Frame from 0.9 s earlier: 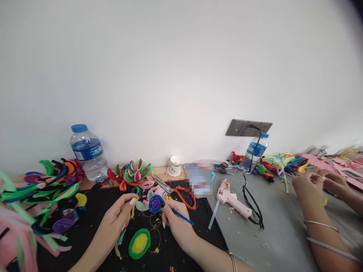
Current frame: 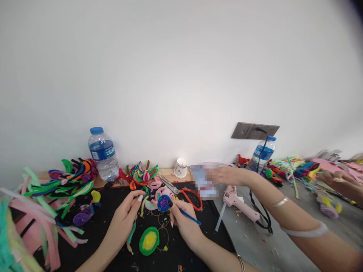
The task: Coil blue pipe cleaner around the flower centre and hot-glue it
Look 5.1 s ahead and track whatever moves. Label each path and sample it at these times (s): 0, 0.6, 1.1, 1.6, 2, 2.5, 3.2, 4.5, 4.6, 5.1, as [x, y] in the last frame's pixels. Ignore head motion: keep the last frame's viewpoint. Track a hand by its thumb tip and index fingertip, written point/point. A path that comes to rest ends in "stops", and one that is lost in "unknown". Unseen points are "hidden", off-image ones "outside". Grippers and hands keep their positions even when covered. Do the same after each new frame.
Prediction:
blue and purple coiled flower centre: [164, 203] [164, 203] [164, 203] [164, 203] [164, 203] [164, 203] [158, 214] [157, 215] [157, 216] [158, 219]
blue pipe cleaner: [188, 215] [188, 216] [189, 216] [188, 215] [188, 216] [188, 215] [182, 221] [176, 204] stops
left hand: [142, 198]/[145, 194] [148, 203]/[145, 193] [140, 197]/[143, 191] [145, 200]/[143, 186] [145, 199]/[145, 199] [147, 201]/[141, 193] [154, 211]/[156, 201] [153, 212]/[154, 212] [154, 213]/[154, 216] [155, 214]/[153, 217]
right hand: [171, 201]/[172, 219] [170, 201]/[172, 219] [171, 202]/[171, 219] [171, 201]/[172, 220] [171, 202]/[170, 217] [171, 202]/[172, 220] [164, 212]/[169, 232] [173, 199]/[172, 214] stops

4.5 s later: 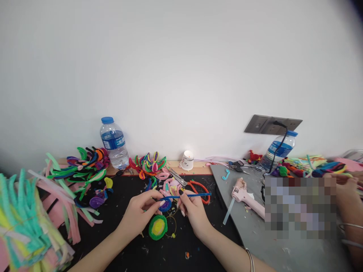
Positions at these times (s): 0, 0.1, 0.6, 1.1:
blue and purple coiled flower centre: [166, 205] [166, 206] [166, 208] [170, 221]
left hand: [162, 202]/[163, 201] [163, 203]/[163, 205] [164, 204]/[162, 206] [169, 214]/[163, 225]

